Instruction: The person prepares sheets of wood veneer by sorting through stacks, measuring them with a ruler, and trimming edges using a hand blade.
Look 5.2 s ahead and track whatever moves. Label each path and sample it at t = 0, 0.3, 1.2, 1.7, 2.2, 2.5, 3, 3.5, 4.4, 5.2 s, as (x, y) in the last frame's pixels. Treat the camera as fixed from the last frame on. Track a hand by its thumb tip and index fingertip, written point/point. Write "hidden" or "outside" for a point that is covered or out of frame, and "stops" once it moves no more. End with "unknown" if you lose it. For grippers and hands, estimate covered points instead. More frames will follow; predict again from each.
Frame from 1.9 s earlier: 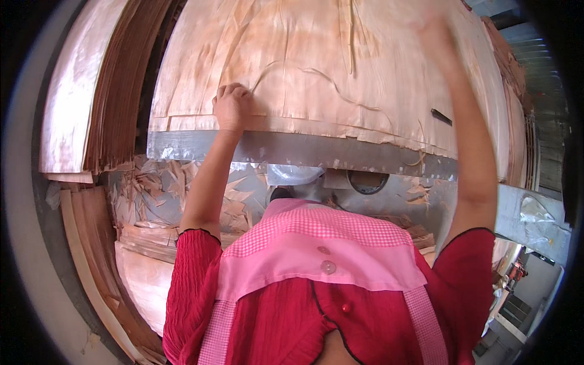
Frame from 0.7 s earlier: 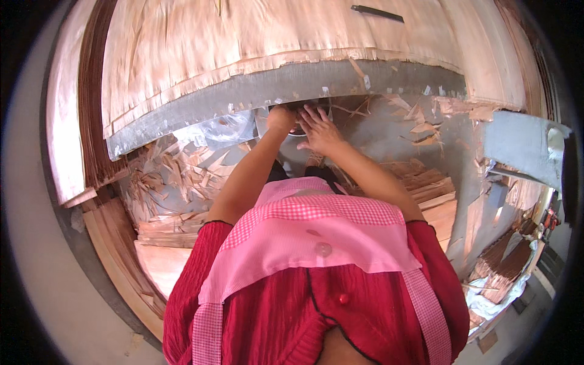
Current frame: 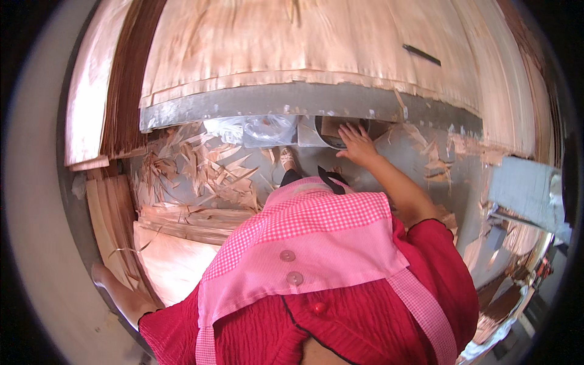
large wood veneer sheet: (306, 36) (306, 36) (306, 36) (306, 36) outside (267, 4) outside (364, 14) (379, 12) (374, 12)
black hand blade: (422, 55) (422, 55) (422, 55) (422, 55) (422, 55) (422, 55) (422, 55) (422, 58) (437, 60) (444, 55)
thin brown tape strip: (137, 250) (262, 187) (295, 176) (264, 138) (328, 76) (305, 66) (405, 103) (445, 170) (448, 127) (410, 115)
left hand: (102, 257)/(101, 259) (235, 190)/(233, 193) (274, 182)/(277, 178) (179, 106)/(171, 101) (145, 97)/(144, 99) (145, 92)/(144, 92) (223, 4)/(221, 1) outside outside (401, 113)/(402, 112)
right hand: (338, 154)/(340, 130) (275, 191)/(255, 161) (325, 169)/(319, 149) (252, 111)/(253, 117) (308, 20)/(318, 21) (291, 3)/(293, 8) (411, 79)/(406, 82) (442, 75)/(443, 68) (437, 66)/(442, 65) (420, 113)/(416, 109)

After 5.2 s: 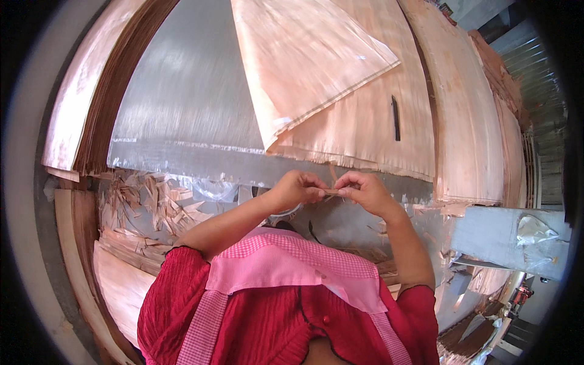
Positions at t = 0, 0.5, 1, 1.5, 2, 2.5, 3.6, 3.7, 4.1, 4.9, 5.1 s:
thin brown tape strip: (332, 193) (319, 121) (301, 100) (311, 102) (321, 98) (315, 102) (335, 89) (336, 90) (335, 93) (315, 103) (375, 73)
left hand: (322, 191)/(325, 189) (254, 144)/(255, 144) (251, 140)/(252, 145) (254, 146)/(250, 151) (292, 136)/(284, 113) (296, 134)/(278, 114) (322, 132)/(310, 103) (322, 132)/(309, 104) (323, 133)/(307, 105) (383, 81)/(382, 61) (380, 83)/(379, 63)
right hand: (342, 191)/(338, 187) (393, 102)/(394, 104) (353, 65)/(355, 67) (344, 81)/(349, 84) (343, 83)/(348, 85) (339, 84)/(345, 87) (379, 69)/(386, 68) (381, 67)/(386, 68) (387, 65)/(388, 65) stops

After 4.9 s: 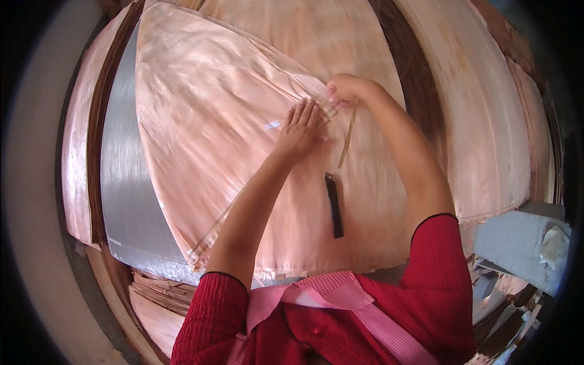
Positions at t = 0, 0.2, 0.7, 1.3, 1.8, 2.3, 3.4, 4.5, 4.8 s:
large wood veneer sheet: (269, 119) (269, 119) (269, 119) (269, 119) (269, 119) (269, 119) (268, 122) (286, 95) (290, 92)
black hand blade: (334, 205) (334, 205) (334, 205) (334, 205) (334, 205) (334, 205) (334, 205) (404, 293) (414, 266)
thin brown tape strip: (239, 196) (324, 111) (326, 109) (325, 108) (323, 108) (247, 182) (247, 182) (203, 212) (211, 200)
left hand: (324, 135)/(318, 104) (323, 137)/(316, 105) (326, 135)/(311, 103) (327, 137)/(317, 106) (336, 128)/(327, 101) (353, 125)/(338, 96) (200, 247)/(205, 245) (316, 119)/(296, 98) (305, 106)/(298, 86)
right hand: (332, 101)/(332, 101) (334, 104)/(335, 102) (333, 100)/(338, 99) (334, 100)/(338, 98) (336, 97)/(341, 92) (352, 101)/(354, 104) (345, 299)/(341, 291) (407, 274)/(399, 278) (407, 258)/(410, 260)

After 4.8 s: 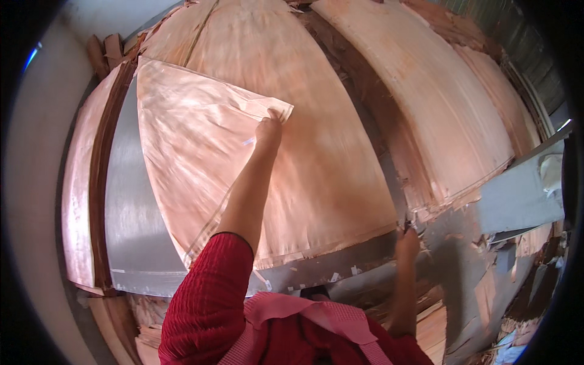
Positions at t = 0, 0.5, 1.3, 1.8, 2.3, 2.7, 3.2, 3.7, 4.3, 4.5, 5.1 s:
large wood veneer sheet: (265, 128) (243, 141) (210, 176) (237, 152) stops
black hand blade: (407, 230) (390, 244) (405, 226) (330, 304) (336, 289) (356, 314) (358, 304) (348, 295) (316, 353) outside outside
thin brown tape strip: (208, 224) (165, 198) hidden hidden hidden hidden hidden hidden hidden hidden hidden
thin brown tape strip: hidden (204, 114) (204, 114) (204, 114) (204, 114) (212, 114) (209, 111) (232, 142) (243, 318) outside (401, 350)
left hand: (273, 123)/(265, 110) (117, 178)/(117, 175) (101, 264)/(102, 255) (131, 255)/(121, 250) (190, 193)/(187, 184) (195, 143)/(190, 140) (193, 135)/(190, 135) (250, 211)/(249, 210) (298, 345)/(298, 339) outside/(313, 360) (335, 327)/(342, 320)
right hand: (399, 228)/(404, 232) (391, 227)/(389, 233) (423, 211)/(420, 216) (333, 285)/(333, 284) (344, 271)/(346, 269) (369, 299)/(365, 297) (371, 289)/(367, 289) (346, 282)/(345, 277) (299, 337)/(308, 327) outside (478, 351)/(475, 345)

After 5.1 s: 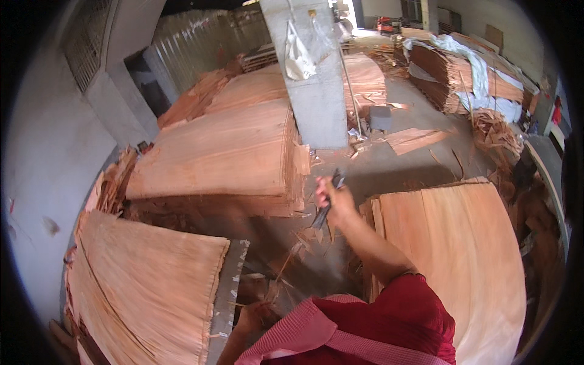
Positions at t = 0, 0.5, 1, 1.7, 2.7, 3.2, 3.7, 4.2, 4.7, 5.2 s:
large wood veneer sheet: (141, 287) (141, 287) (158, 297) (157, 342) outside stops
black hand blade: (328, 199) (403, 139) (342, 197) (283, 305) outside outside outside stops
thin brown tape strip: (287, 262) (323, 225) hidden hidden (175, 351) outside outside stops
left hand: (265, 306)/(268, 300) (264, 280)/(261, 278) (225, 252)/(218, 245) (152, 358)/(154, 359) outside outside outside outside outside outside
right hand: (324, 179)/(319, 184) (397, 124)/(395, 124) (340, 199)/(340, 197) (280, 314)/(284, 314) outside outside outside outside stops

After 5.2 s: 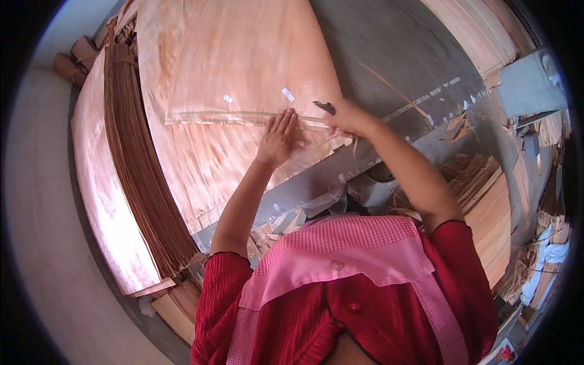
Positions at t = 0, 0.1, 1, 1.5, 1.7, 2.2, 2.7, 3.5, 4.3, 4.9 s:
large wood veneer sheet: (233, 96) (233, 96) (233, 96) (233, 96) (233, 96) (233, 96) (240, 73) (342, 34) (330, 54) (246, 102)
black hand blade: (327, 109) (348, 107) (353, 116) (403, 150) (445, 143) (457, 143) (455, 147) (464, 117) (441, 127) (265, 191)
left hand: (303, 143)/(294, 114) (302, 143)/(293, 114) (340, 151)/(341, 122) (336, 151)/(338, 124) (317, 141)/(314, 120) (193, 123)/(196, 126) (188, 91)/(186, 88) (447, 36)/(445, 20) (388, 148)/(386, 136) (212, 229)/(205, 226)
right hand: (328, 120)/(330, 124) (344, 119)/(346, 123) (347, 124)/(352, 128) (396, 140)/(393, 148) (443, 124)/(440, 131) (453, 139)/(454, 136) (452, 135)/(452, 129) (456, 105)/(451, 103) (433, 129)/(426, 119) (272, 194)/(263, 188)

